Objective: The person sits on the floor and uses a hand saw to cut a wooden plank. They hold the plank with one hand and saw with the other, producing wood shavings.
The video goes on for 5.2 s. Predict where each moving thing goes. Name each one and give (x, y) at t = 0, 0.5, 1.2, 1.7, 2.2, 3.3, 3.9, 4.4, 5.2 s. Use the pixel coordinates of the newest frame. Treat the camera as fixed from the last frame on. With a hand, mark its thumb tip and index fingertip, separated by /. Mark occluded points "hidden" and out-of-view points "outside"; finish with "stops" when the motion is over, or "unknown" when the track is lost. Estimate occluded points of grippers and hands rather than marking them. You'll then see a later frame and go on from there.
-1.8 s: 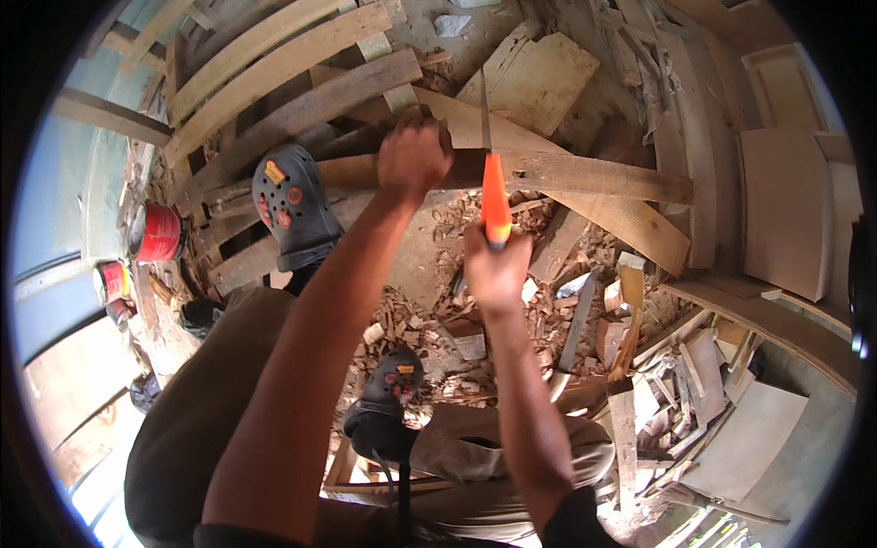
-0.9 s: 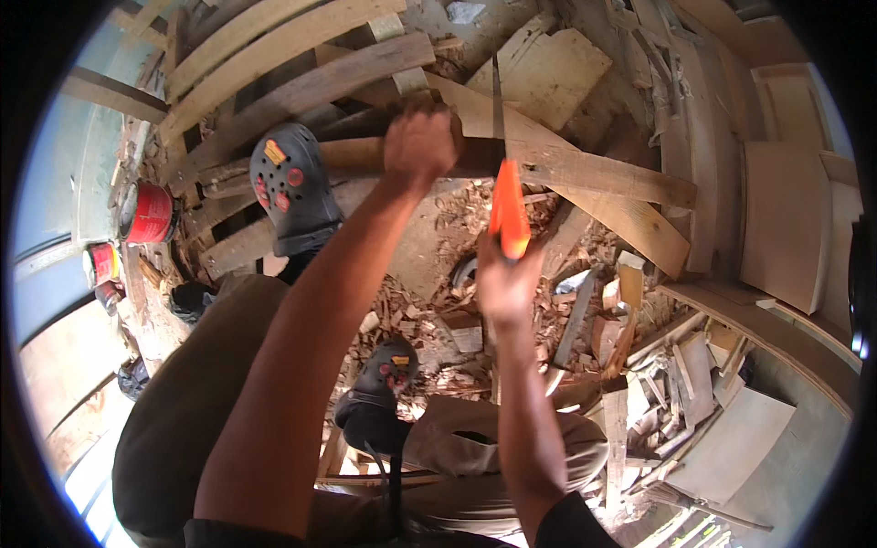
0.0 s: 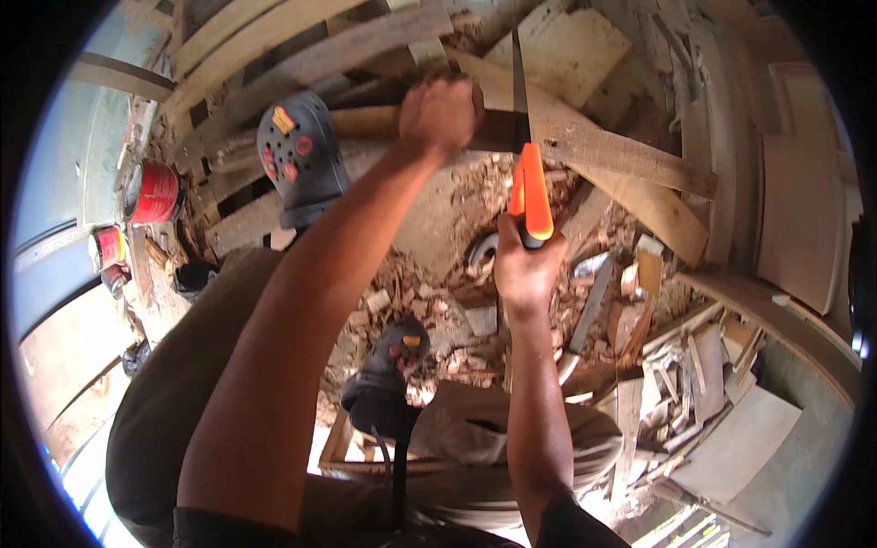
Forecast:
hand saw with orange handle: (528, 148) (510, 220) (503, 192) (523, 187) (562, 144) (507, 210) (525, 197) (527, 269) (526, 159)
long wooden plank with dark patch: (493, 130) (493, 142) (499, 137) (494, 119) (507, 109) (482, 138) (493, 126) (480, 123) (503, 131)
left hand: (475, 98)/(461, 106) (475, 94)/(465, 97) (488, 116)/(478, 106) (488, 94)/(476, 92) (498, 84)/(474, 97) (497, 120)/(487, 112) (501, 105)/(489, 104) (489, 88)/(474, 108) (493, 99)/(475, 110)
right hand: (506, 227)/(508, 246) (478, 302)/(477, 306) (475, 281)/(479, 273) (498, 252)/(500, 259) (553, 210)/(562, 219) (471, 289)/(472, 306) (499, 281)/(500, 287) (506, 362)/(508, 359) (496, 244)/(498, 261)

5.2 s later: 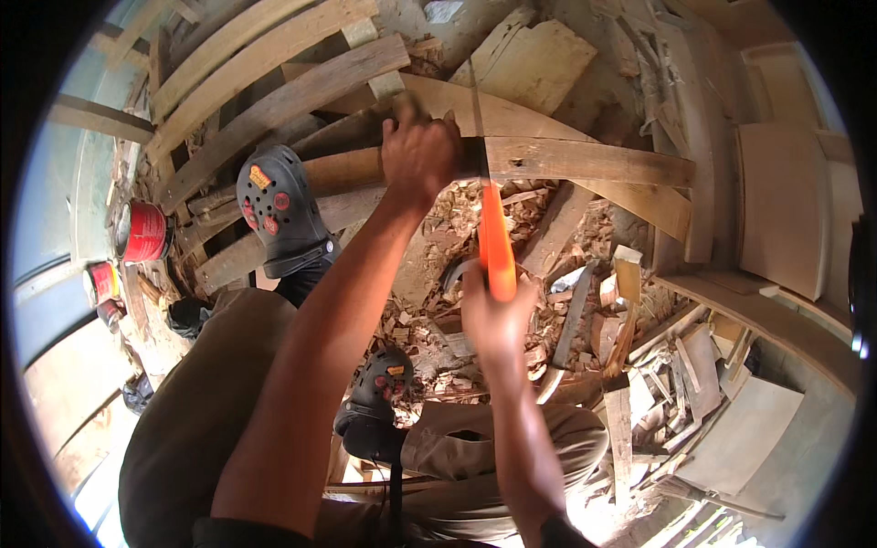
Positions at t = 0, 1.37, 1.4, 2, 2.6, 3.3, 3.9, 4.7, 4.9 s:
hand saw with orange handle: (488, 185) (479, 287) (482, 321) (496, 209) (479, 223) (476, 326) (476, 312) stops
long wooden plank with dark patch: (466, 158) (461, 171) (461, 171) (473, 168) (459, 163) (465, 180) (462, 159) (460, 152) (463, 151)
left hand: (453, 127)/(438, 139) (446, 136)/(437, 139) (443, 132)/(435, 134) (458, 133)/(448, 137) (437, 135)/(430, 143) (456, 135)/(447, 129) (462, 116)/(446, 123) (458, 113)/(443, 122) (464, 113)/(441, 129)
right hand: (464, 272)/(468, 287) (466, 372)/(468, 363) (458, 412)/(463, 407) (476, 285)/(477, 296) (465, 316)/(465, 314) (452, 405)/(457, 413) (446, 391)/(454, 376) (448, 366)/(460, 377) (458, 375)/(470, 372)

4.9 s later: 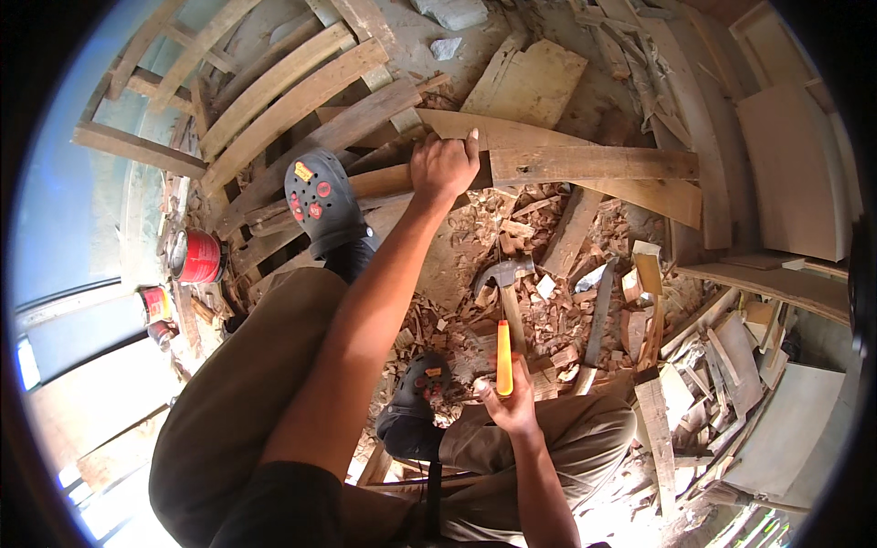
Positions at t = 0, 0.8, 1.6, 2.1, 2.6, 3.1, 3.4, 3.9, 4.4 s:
hand saw with orange handle: (502, 308) (512, 290) (498, 229) (510, 303) (512, 302) (503, 173) (512, 318) (504, 245) (509, 163)
long wooden plank with dark patch: (477, 169) (474, 168) (476, 169) (473, 179) (479, 177) (491, 176) (482, 178) (483, 179) (496, 177)
left hand: (472, 135)/(456, 152) (465, 129)/(453, 144) (462, 132)/(451, 148) (466, 148)/(454, 156) (466, 138)/(457, 147) (475, 150)/(468, 157) (465, 146)/(459, 152) (464, 158)/(454, 162) (488, 156)/(479, 154)
right hand: (487, 367)/(498, 364) (503, 374)/(512, 361) (480, 309)/(495, 298) (496, 384)/(513, 358) (501, 369)/(508, 349) (496, 246)/(498, 250) (494, 379)/(504, 362) (498, 318)/(495, 310) (497, 230)/(504, 235)

